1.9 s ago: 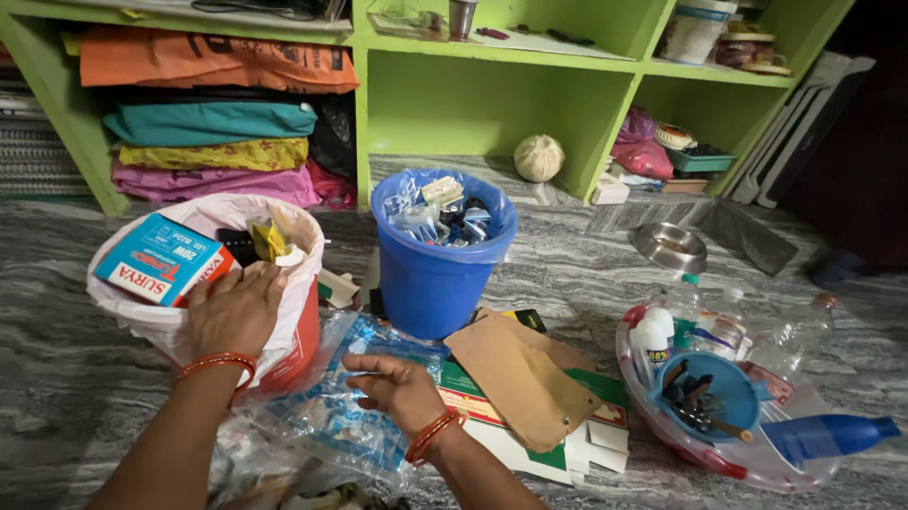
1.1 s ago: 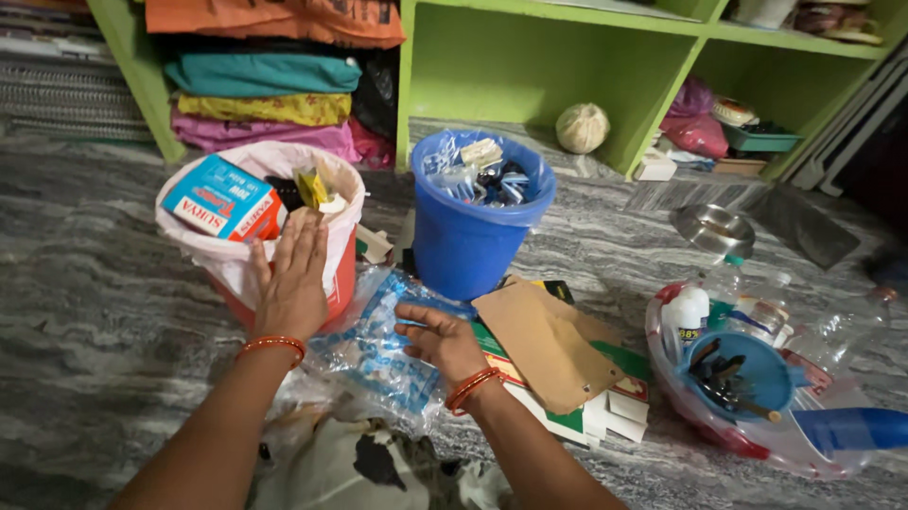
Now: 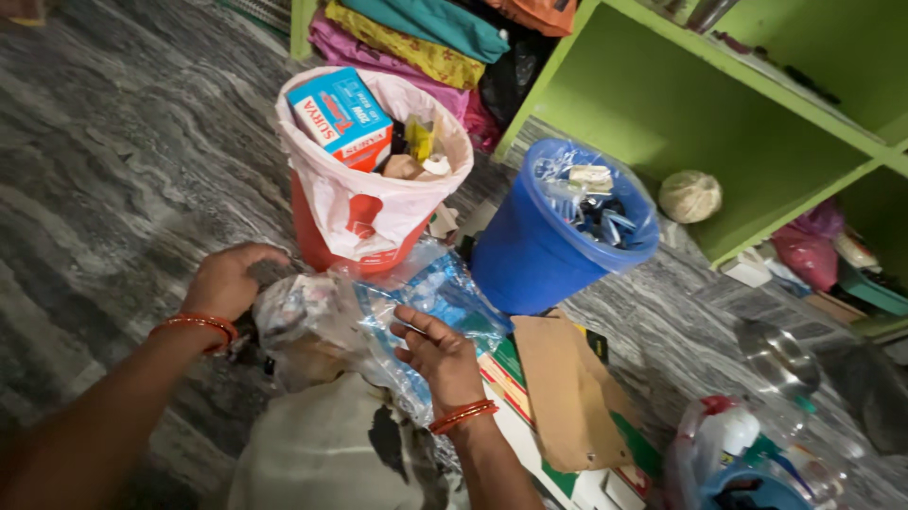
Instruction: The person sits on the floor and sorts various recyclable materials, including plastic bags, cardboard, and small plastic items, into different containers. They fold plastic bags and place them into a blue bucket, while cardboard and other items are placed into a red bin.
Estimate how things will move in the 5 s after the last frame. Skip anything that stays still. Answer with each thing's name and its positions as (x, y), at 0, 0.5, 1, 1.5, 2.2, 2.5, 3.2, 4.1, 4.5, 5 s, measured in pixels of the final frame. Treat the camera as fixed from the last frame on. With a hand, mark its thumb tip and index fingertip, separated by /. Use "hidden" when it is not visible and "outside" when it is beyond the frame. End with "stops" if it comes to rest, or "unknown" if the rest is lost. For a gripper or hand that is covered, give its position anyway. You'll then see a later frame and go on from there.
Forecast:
black razor: hidden hidden hidden (272, 319) (257, 318) (250, 318) (238, 345) (271, 242) (293, 241) (298, 257)
clear crumpled plastic bag: (312, 326) (282, 325) (312, 312) (391, 273) (313, 288) stops
blue printed plastic bag: (433, 305) (433, 305) (433, 305) (455, 305) (445, 314) stops
thin metal strip: (414, 330) hidden hidden hidden hidden hidden hidden hidden hidden (348, 295)
left hand: (246, 283)/(281, 257) (229, 297)/(258, 282) (294, 307)/(297, 287) (390, 320)/(403, 315) (273, 317)/(267, 310) (264, 304)/(259, 298) (257, 327)/(261, 324) (278, 249)/(279, 235) (292, 248)/(305, 240) (300, 262)/(313, 253)
right hand: (409, 336)/(401, 311) (304, 295)/(298, 280) (325, 310)/(328, 291) (374, 308)/(389, 293) (355, 315)/(372, 294) (358, 317)/(375, 295) (334, 320)/(337, 303) (324, 310)/(350, 280) (322, 300)/(343, 273) (319, 293)/(346, 265)

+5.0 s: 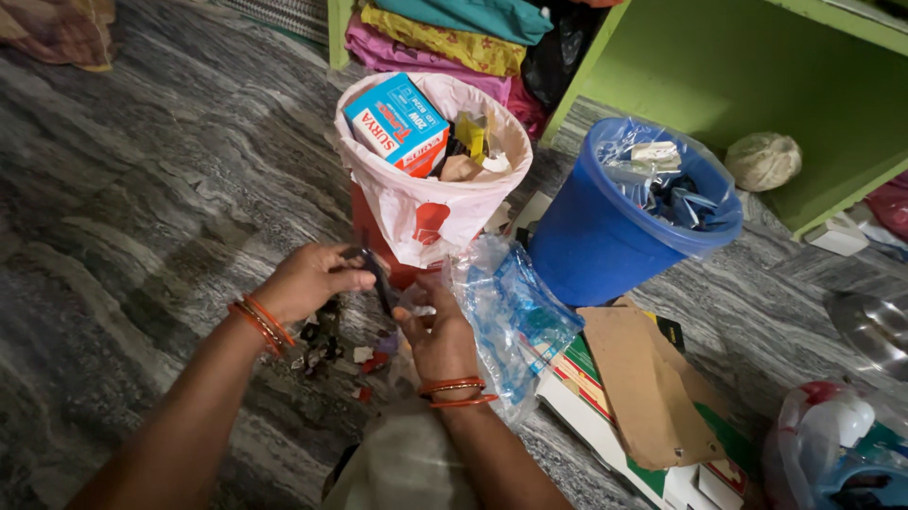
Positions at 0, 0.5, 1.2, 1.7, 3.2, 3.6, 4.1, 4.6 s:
black razor: (377, 280) (389, 318) (392, 306) (395, 305) (400, 296) (392, 305) (386, 304) (385, 309)
pile of small scraps: (326, 347) (326, 347) (326, 347) hidden (343, 295) (340, 311) (332, 317) (340, 308)
thin metal strip: (423, 310) (421, 297) (420, 279) (417, 280) (421, 289) hidden hidden hidden
left hand: (370, 280)/(381, 269) (388, 317)/(392, 307) (389, 385)/(392, 354) (339, 307)/(337, 279) (349, 287)/(352, 273) (317, 284)/(324, 282) (287, 331)/(264, 314) (367, 379)/(366, 343)
right hand: (394, 311)/(416, 279) (392, 315)/(404, 295) (408, 298)/(410, 292) (408, 301)/(407, 289) (410, 303)/(409, 296) (403, 315)/(409, 305) (395, 321)/(398, 308) (396, 324)/(399, 310)

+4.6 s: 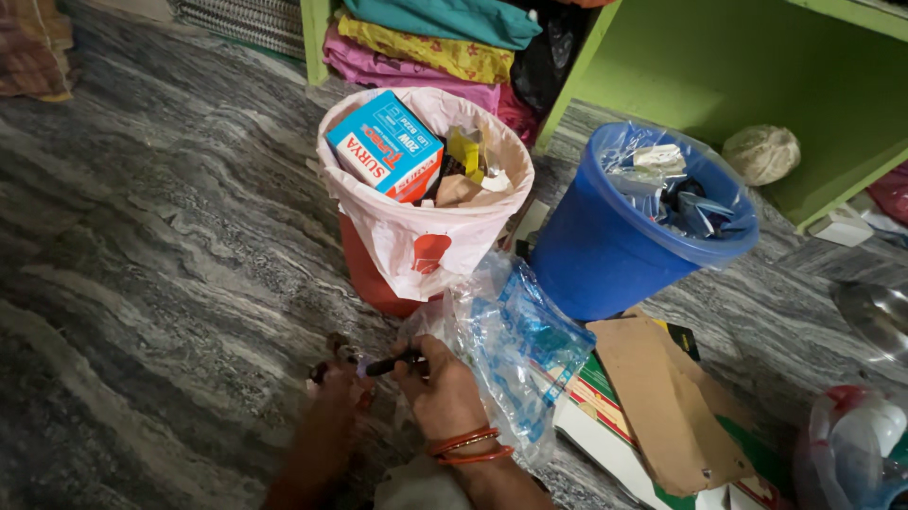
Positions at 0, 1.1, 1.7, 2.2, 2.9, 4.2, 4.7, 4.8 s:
black razor: (389, 364) (392, 367) (397, 367) (399, 367) (399, 360) (410, 363) (406, 368) (406, 371)
pile of small scraps: (338, 368) (319, 358) (314, 369) (323, 373) (311, 367) (328, 381) stops
left hand: (372, 421)/(369, 382) (390, 363)/(379, 320) (389, 389)/(384, 357) (393, 436)/(395, 397) (366, 378)/(379, 341) (393, 403)/(403, 398) (334, 421)/(347, 436) (318, 434)/(330, 451)
right hand: (401, 369)/(403, 353) (402, 365)/(403, 355) (406, 369)/(410, 353) (407, 370)/(410, 353) (407, 371)/(419, 356) (418, 369)/(423, 351) (413, 371)/(417, 357) (414, 375)/(418, 359)

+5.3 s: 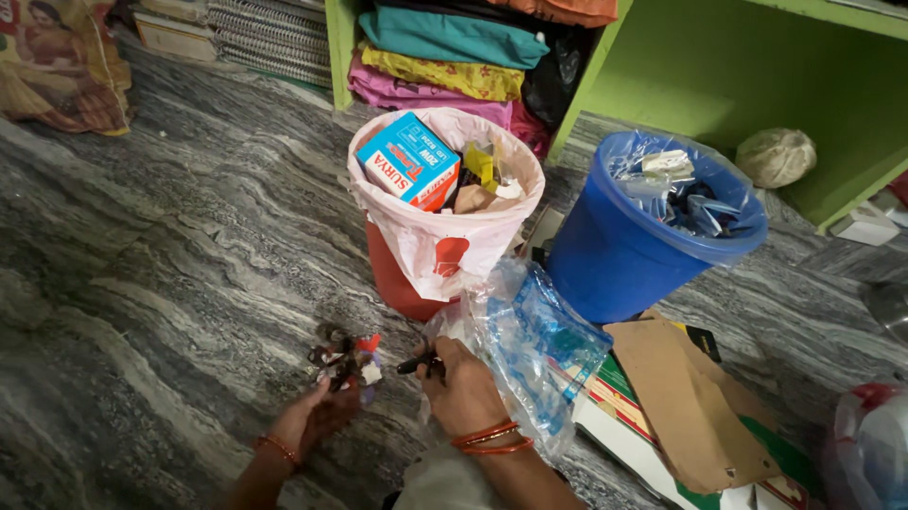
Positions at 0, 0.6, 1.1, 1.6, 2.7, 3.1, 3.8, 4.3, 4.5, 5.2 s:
black razor: (414, 364) (413, 365) (413, 367) (413, 363) (454, 353) (532, 343) (569, 338) (585, 314) (584, 308) (564, 316)
left hand: (322, 377)/(343, 386) (344, 374)/(371, 378) (357, 376)/(378, 377) (365, 390)/(379, 382) (432, 333)/(441, 328) (500, 329)/(514, 320) (503, 332)/(532, 296) (534, 300)/(547, 267) (544, 292)/(535, 253) (559, 302)/(537, 270)
right hand: (421, 369)/(424, 353) (421, 370)/(425, 355) (419, 372)/(421, 355) (422, 370)/(425, 355) (477, 368)/(479, 352) (555, 357)/(555, 341) (616, 392)/(608, 362) (628, 345)/(622, 322) (612, 342)/(613, 320) (592, 364)/(598, 338)

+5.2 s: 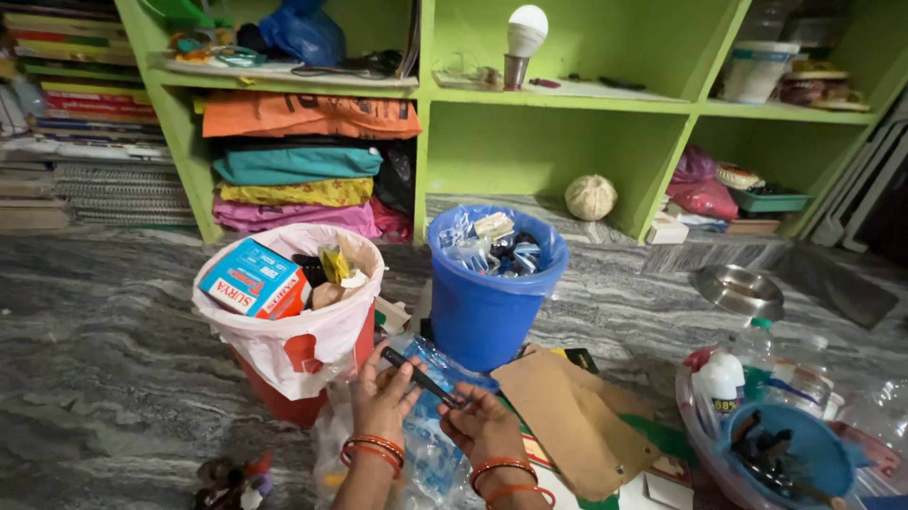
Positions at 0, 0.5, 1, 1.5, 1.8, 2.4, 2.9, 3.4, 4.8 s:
black razor: (420, 377) (436, 381) (441, 380) (433, 373) (435, 374) (426, 378) (416, 372) (412, 367) (425, 346)
thin metal strip: hidden hidden hidden hidden hidden (458, 407) (472, 436) (488, 448) hidden
left hand: (408, 366)/(390, 344) (426, 374)/(416, 340) (438, 373)/(427, 350) (436, 368)/(422, 346) (440, 368)/(427, 347) (424, 368)/(413, 342) (410, 366)/(403, 341) (405, 362)/(395, 340) (417, 354)/(413, 337)
right hand: (453, 412)/(457, 386) (452, 421)/(459, 402) (455, 419)/(467, 403) (454, 409)/(462, 403) (458, 407)/(462, 405) (467, 406)/(471, 404) (475, 408)/(473, 406) (491, 412)/(490, 415) (320, 316)/(317, 310)

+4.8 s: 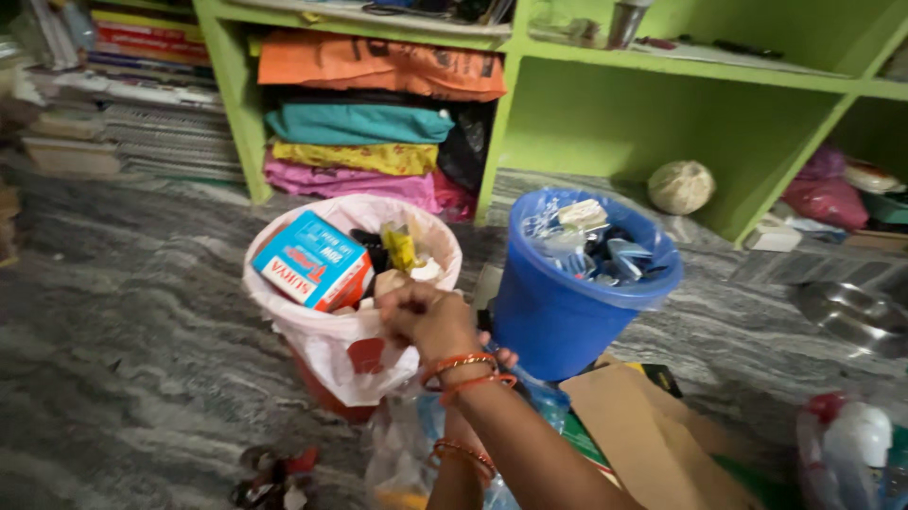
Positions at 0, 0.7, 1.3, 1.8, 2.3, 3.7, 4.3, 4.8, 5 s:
black razor: (499, 357) (518, 389) (518, 405) (553, 439) (660, 463) hidden hidden hidden hidden
left hand: (490, 367)/(484, 343) (464, 368)/(493, 350) (503, 396)/(508, 386) (522, 427)/(527, 439) outside/(601, 443) (565, 494)/(613, 438) (569, 498)/(607, 439) (541, 479)/(576, 429) (536, 447)/(545, 409)
right hand: (385, 314)/(382, 306) (436, 401)/(436, 390) (538, 438)/(540, 414) (584, 476)/(579, 463) (679, 505)/(672, 485) outside outside (597, 502)/(584, 479) (544, 497)/(540, 484)

